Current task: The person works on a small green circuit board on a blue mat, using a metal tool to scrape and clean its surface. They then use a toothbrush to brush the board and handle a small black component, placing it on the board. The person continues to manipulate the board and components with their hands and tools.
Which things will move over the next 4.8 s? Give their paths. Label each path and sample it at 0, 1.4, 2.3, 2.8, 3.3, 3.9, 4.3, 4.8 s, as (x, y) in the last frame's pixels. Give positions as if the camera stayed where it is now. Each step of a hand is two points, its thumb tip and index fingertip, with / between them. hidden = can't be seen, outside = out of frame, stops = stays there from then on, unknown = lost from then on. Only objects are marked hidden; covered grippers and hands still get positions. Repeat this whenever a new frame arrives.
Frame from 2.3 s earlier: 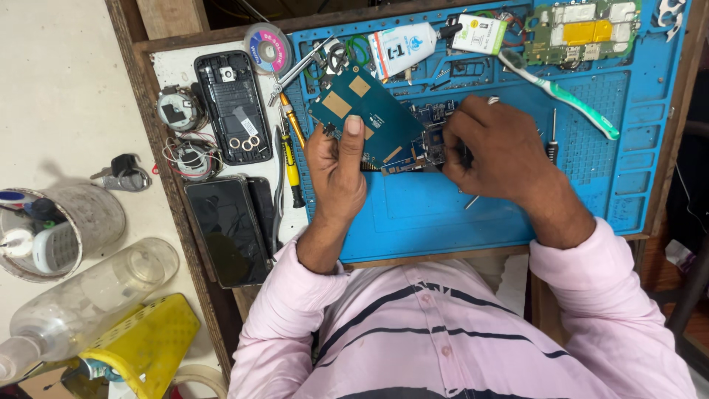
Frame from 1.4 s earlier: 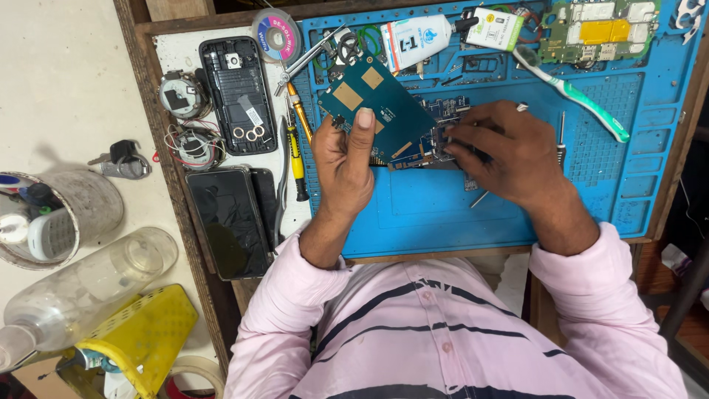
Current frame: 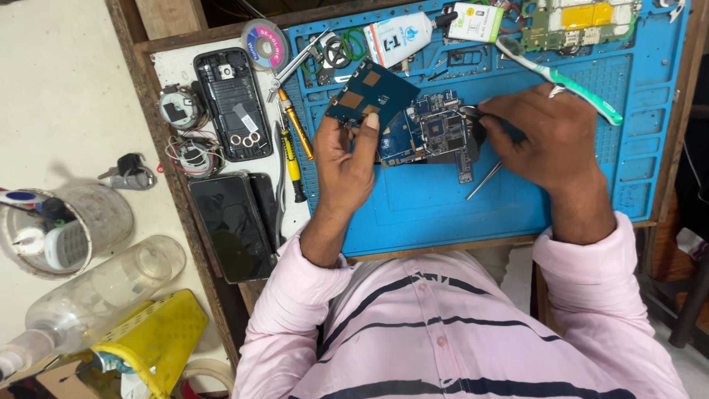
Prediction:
small green circuit board: (372, 98) (419, 142) (438, 140) (443, 174) (440, 173) (438, 172) (431, 169) (432, 142)
left hand: (371, 119)/(370, 96) (406, 144)/(416, 117) (433, 152)/(422, 119) (441, 167)/(443, 132) (439, 164)/(437, 137) (439, 163)/(436, 143) (428, 148)/(428, 138) (433, 141)/(429, 121)
right hand: (488, 115)/(490, 111) (508, 97)/(503, 93) (517, 114)/(507, 114) (471, 160)/(473, 143) (468, 152)/(471, 152) (467, 152)/(471, 153) (458, 152)/(465, 151) (459, 137)/(461, 134)

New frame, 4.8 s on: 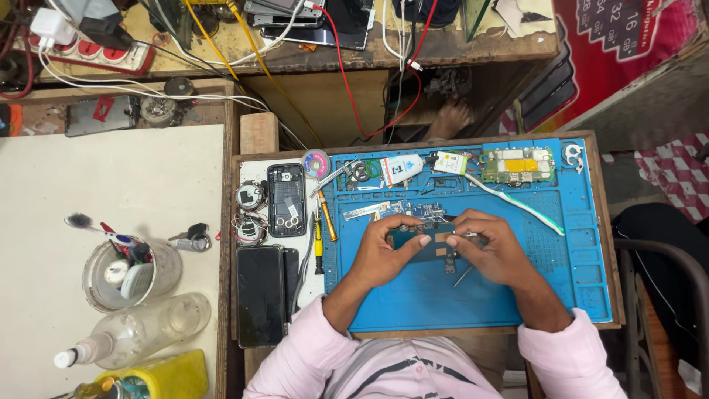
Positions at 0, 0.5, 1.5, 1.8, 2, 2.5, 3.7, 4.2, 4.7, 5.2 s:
small green circuit board: (427, 243) (428, 248) (437, 249) (432, 251) (433, 252) (434, 249) (424, 240) (425, 242) (417, 239) (415, 232)
left hand: (427, 240)/(424, 226) (436, 251)/(435, 237) (433, 254)/(436, 244) (435, 255)/(435, 239) (429, 266)/(438, 233) (441, 264)/(437, 235) (431, 265)/(439, 239) (431, 267)/(438, 247) (423, 257)/(430, 233) (424, 254)/(428, 225)

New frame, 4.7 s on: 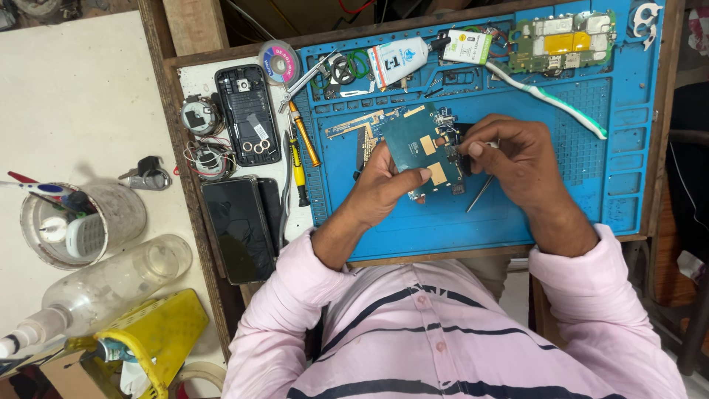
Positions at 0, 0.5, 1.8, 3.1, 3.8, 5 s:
small green circuit board: (419, 152) (416, 146) (437, 161) (430, 148) (426, 149) (442, 160)
left hand: (425, 175)/(435, 144) (427, 172)/(432, 135) (443, 178)/(448, 146) (445, 177)/(449, 144) (435, 168)/(442, 140) (450, 178)/(452, 155)

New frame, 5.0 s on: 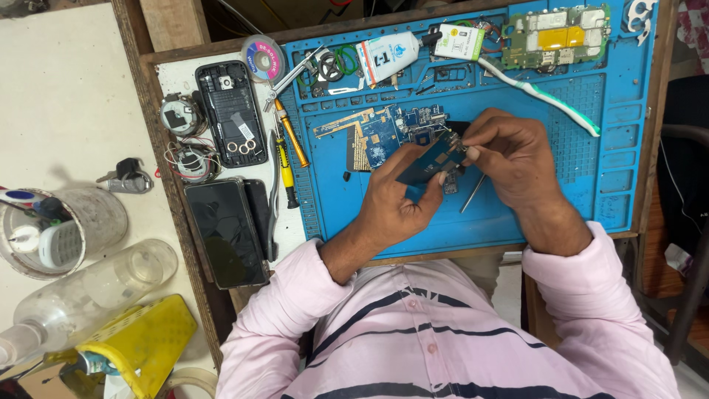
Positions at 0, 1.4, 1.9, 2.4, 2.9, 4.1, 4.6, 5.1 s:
small green circuit board: (434, 158) (425, 152) (425, 154) (422, 151) (422, 150) (412, 144) (412, 144) (423, 155)
left hand: (442, 177)/(445, 154) (438, 175)/(439, 158) (438, 175)/(439, 149) (436, 176)/(437, 157) (436, 175)/(438, 154) (428, 166)/(432, 152) (426, 166)/(432, 149) (437, 179)/(441, 161)

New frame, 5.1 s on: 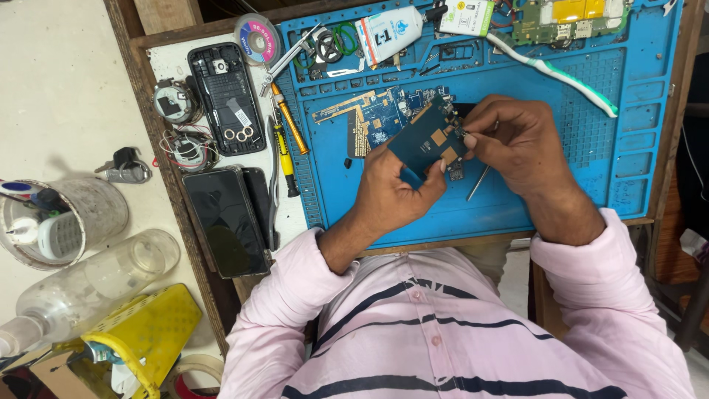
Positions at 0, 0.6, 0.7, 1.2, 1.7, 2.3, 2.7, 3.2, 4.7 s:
small green circuit board: (428, 140) (429, 143) (431, 144) (416, 133) (411, 131) (428, 146) (446, 148) (426, 152) (419, 153)
left hand: (442, 164)/(446, 146) (442, 166)/(449, 145) (442, 167)/(449, 145) (434, 162)/(437, 136) (422, 157)/(429, 139) (420, 158)/(407, 90) (434, 165)/(416, 126) (417, 145)/(426, 125) (418, 146)/(420, 128)
right hand: (465, 140)/(467, 137) (468, 143)/(472, 139) (469, 143)/(472, 140) (464, 141)/(460, 134) (461, 140)/(455, 133) (459, 150)/(468, 138) (475, 137)/(473, 128) (464, 146)/(456, 133) (458, 146)/(449, 136)

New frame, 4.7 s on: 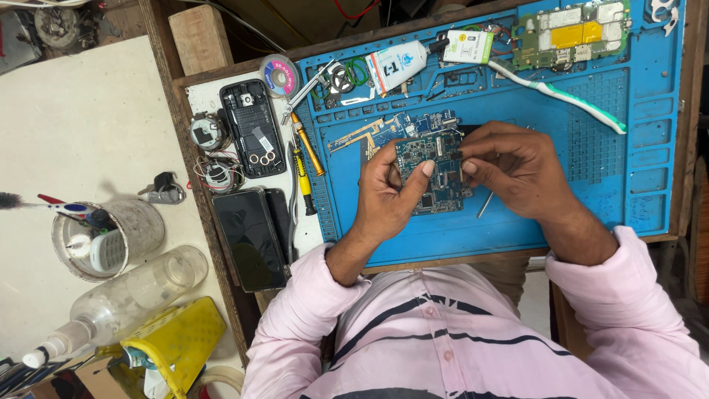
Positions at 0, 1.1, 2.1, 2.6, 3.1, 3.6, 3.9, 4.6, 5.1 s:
small green circuit board: (430, 172) (432, 172) (430, 151) (429, 156) (434, 162) (433, 165) stops
long metal tweezers: (486, 204) (486, 204) (514, 187) (591, 132) (520, 122) (524, 127) (522, 128) (518, 137) (511, 120)
left hand: (428, 166)/(430, 148) (432, 170)/(429, 148) (427, 156)/(408, 118) (429, 157)/(414, 134) (432, 167)/(417, 138) (430, 170)/(413, 143) (431, 171)/(418, 143) (428, 169)/(421, 147) (432, 175)/(426, 148)
right hand: (468, 165)/(459, 155) (470, 158)/(465, 146) (543, 173)/(520, 165) (548, 137)/(566, 126) (499, 122)/(506, 118) (503, 127)/(506, 123) (484, 133)/(490, 129) (469, 140)/(473, 135) (474, 133)/(474, 133)

